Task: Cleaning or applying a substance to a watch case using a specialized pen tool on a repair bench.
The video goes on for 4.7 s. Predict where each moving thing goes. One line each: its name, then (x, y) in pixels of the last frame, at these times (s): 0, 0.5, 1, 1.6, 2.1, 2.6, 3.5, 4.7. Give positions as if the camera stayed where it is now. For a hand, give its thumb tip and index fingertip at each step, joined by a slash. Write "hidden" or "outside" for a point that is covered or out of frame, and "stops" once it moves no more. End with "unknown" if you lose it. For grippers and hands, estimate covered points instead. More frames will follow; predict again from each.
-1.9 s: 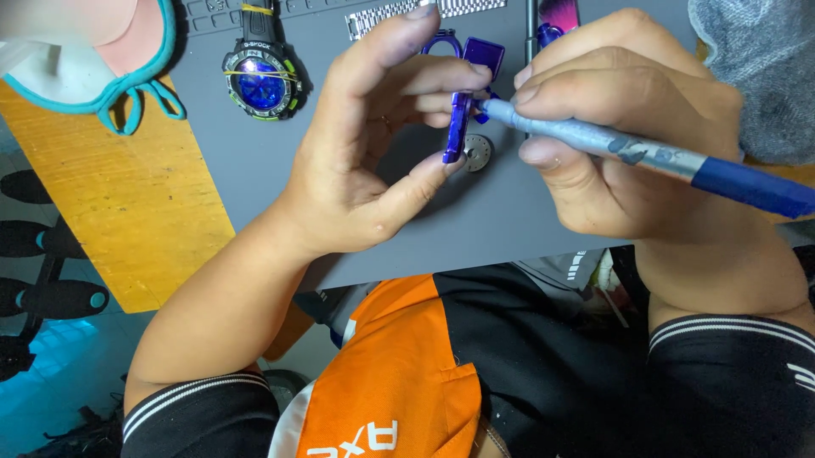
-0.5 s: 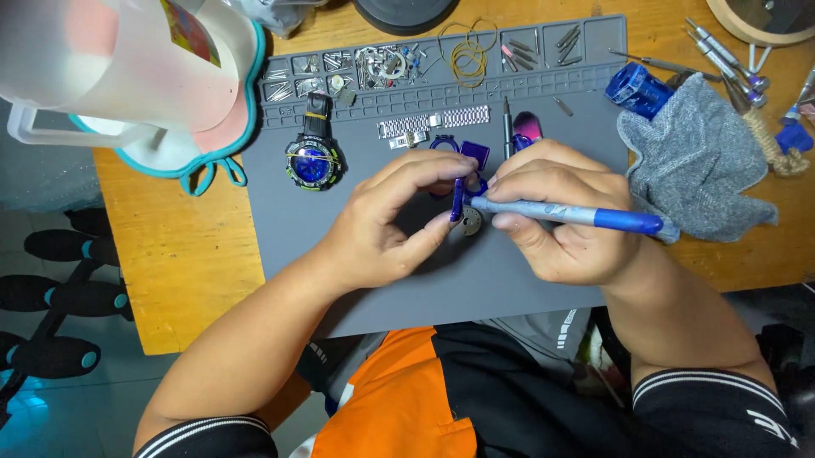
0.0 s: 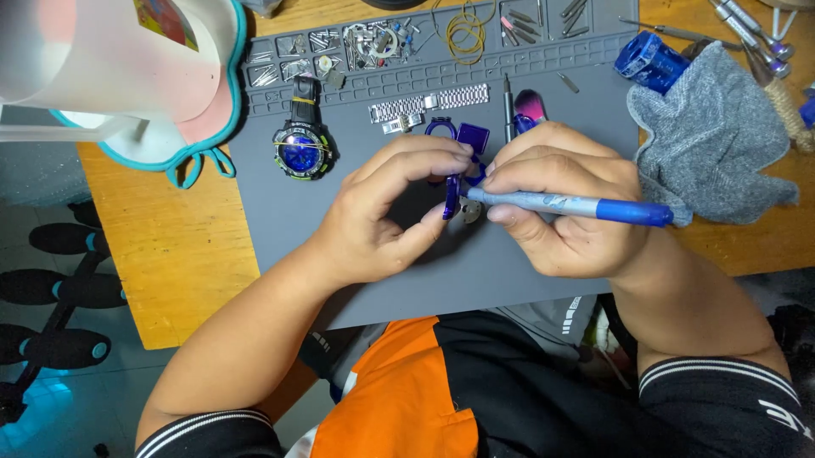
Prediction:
blue and silver marker pen: (567, 205) (569, 205) (585, 208) (588, 211) (550, 183) (529, 198) (609, 201) (575, 214)
left hand: (449, 205)/(462, 164) (449, 203)/(463, 174) (447, 209)/(465, 194) (445, 206)/(459, 194) (445, 208)/(456, 192) (449, 213)/(460, 187) (450, 229)/(445, 144) (451, 223)/(453, 145)
right hand: (490, 209)/(486, 186) (494, 207)/(489, 184) (498, 213)/(494, 190) (502, 218)/(494, 186) (489, 235)/(512, 147) (465, 234)/(494, 160) (549, 177)/(553, 150) (492, 213)/(490, 182)

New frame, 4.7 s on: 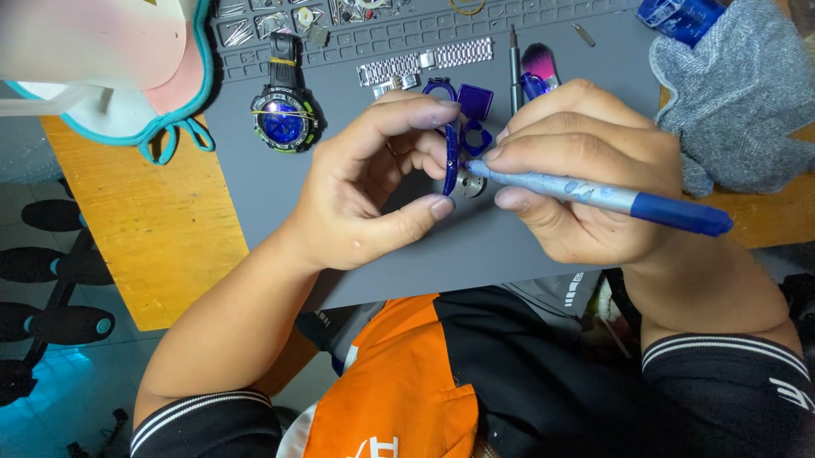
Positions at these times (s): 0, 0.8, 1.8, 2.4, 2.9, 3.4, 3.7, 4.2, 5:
blue and silver marker pen: (593, 195) (605, 181) (625, 181) (621, 177) (638, 196) (607, 213) (615, 212) (618, 222) (620, 215)
right hand: (495, 194)/(492, 156) (510, 172)/(508, 130) (543, 191)/(542, 145) (543, 156)/(541, 109) (546, 183)/(534, 146) (512, 197)/(511, 157) (512, 203)/(510, 168) (519, 215)/(511, 172) (515, 219)/(512, 183)

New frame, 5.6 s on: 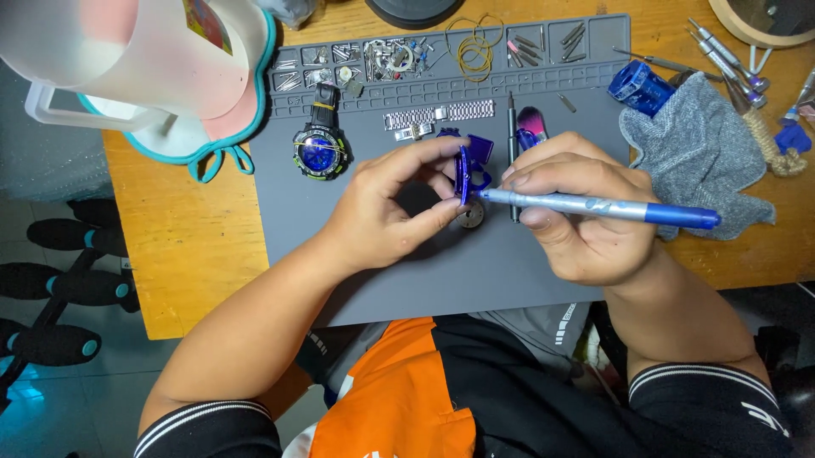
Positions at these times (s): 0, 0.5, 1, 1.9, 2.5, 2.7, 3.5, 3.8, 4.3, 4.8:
right hand: (523, 210)/(520, 186) (517, 205)/(513, 181) (521, 216)/(516, 191) (524, 212)/(519, 191) (519, 219)/(515, 195) (515, 220)/(508, 196) (515, 217)/(513, 193) (517, 215)/(514, 191) (527, 209)/(522, 184) (533, 197)/(532, 174)

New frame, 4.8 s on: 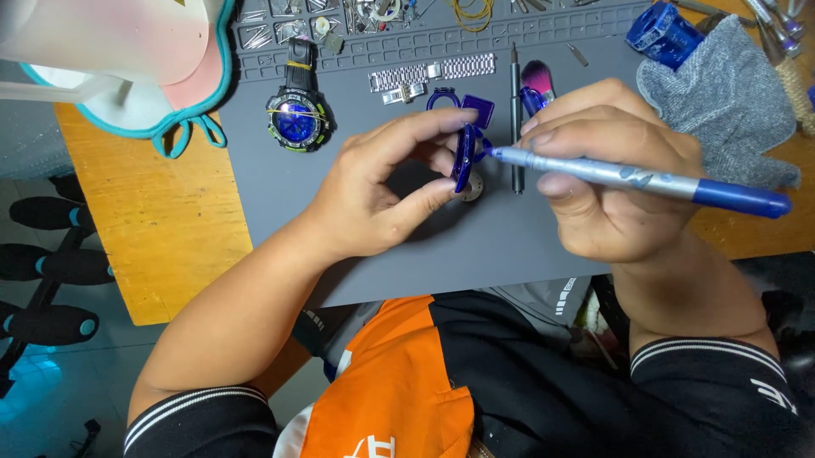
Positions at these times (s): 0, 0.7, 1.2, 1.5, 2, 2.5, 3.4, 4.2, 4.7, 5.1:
blue and silver marker pen: (634, 178) (621, 186) (611, 196) (611, 199) (603, 212) (606, 216) (613, 203) (620, 200) (622, 198) (642, 189)
left hand: (461, 184)/(467, 116) (456, 187)/(471, 118) (456, 185)/(470, 120) (458, 182)/(468, 118) (461, 180)/(468, 116) (460, 181)/(467, 118) (461, 185)/(471, 127) (463, 187)/(476, 130) stops
right hand: (543, 173)/(542, 144) (528, 186)/(523, 152) (519, 197)/(517, 163) (518, 193)/(520, 163) (511, 206)/(509, 182) (512, 209)/(513, 188) (520, 193)/(521, 169) (530, 181)/(529, 157) (529, 181)/(529, 152) (547, 170)/(550, 143)

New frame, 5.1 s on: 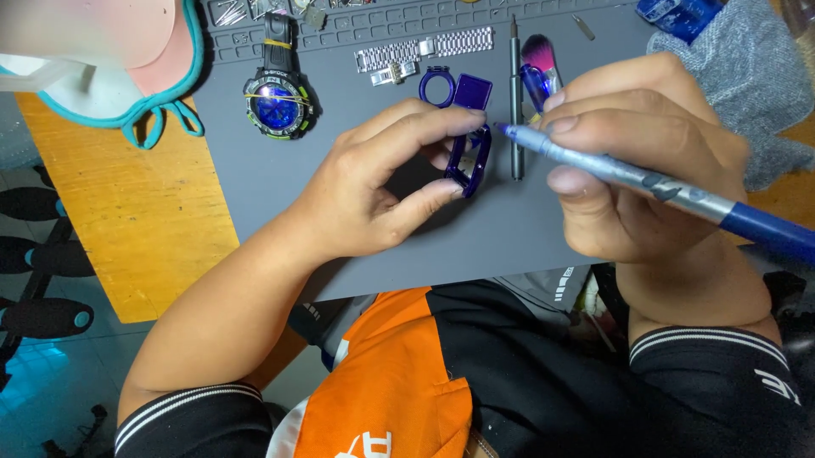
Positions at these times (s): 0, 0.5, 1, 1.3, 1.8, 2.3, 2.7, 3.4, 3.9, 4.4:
blue and silver marker pen: (662, 188) (667, 184) (661, 184) (668, 183) (674, 182) (679, 184) (716, 172) (568, 143) (553, 149) (558, 144)
blue rectangular watch case frame: (467, 160) (468, 159) (469, 157) (471, 159) (473, 161) (472, 160) (467, 158) (475, 177) (473, 175) (488, 152)
left hand: (461, 184)/(474, 123) (460, 184)/(475, 118) (456, 183)/(472, 116) (458, 186)/(474, 118) (459, 187)/(479, 123) (458, 188)/(478, 121) (459, 187)/(471, 111) (461, 190)/(482, 159) (460, 183)/(482, 163) (429, 169)/(441, 81)
right hand: (554, 166)/(557, 134) (556, 161)/(564, 135) (550, 158)/(559, 132) (563, 163)/(561, 140) (569, 167)/(567, 127) (570, 161)/(574, 133) (614, 139)/(623, 99) (503, 222)/(518, 104) (487, 234)/(500, 114) (475, 194)/(528, 114)

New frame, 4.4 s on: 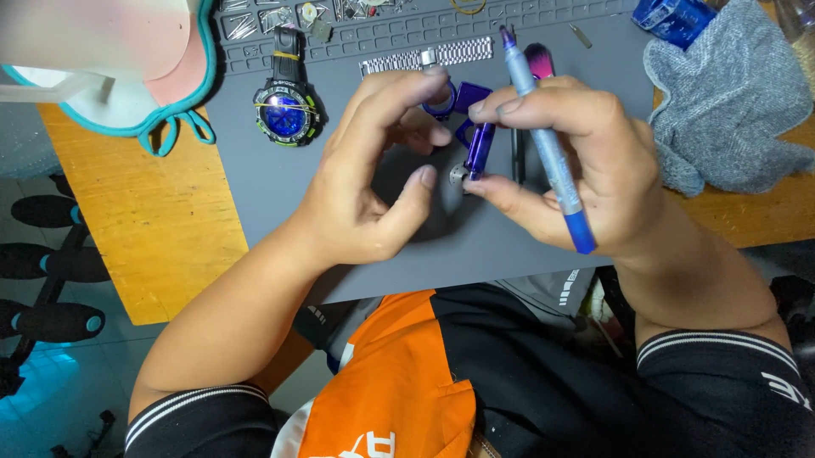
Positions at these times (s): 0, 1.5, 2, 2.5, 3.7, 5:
blue and silver marker pen: (548, 140) (612, 206) (591, 207) (593, 206) (596, 190) (589, 201)
blue rectangular watch case frame: (480, 149) (457, 156) (460, 158) (461, 161) (438, 142) (450, 149)
left hand: (425, 167)/(434, 82) (459, 192)/(471, 123) (459, 192)/(470, 125) (460, 198)/(470, 131) (447, 166)/(455, 120) (453, 165)/(459, 140)
right hand: (470, 190)/(517, 111) (533, 209)/(517, 175) (512, 213)/(500, 180) (507, 206)/(500, 179) (519, 192)/(514, 147) (509, 199)/(505, 158)

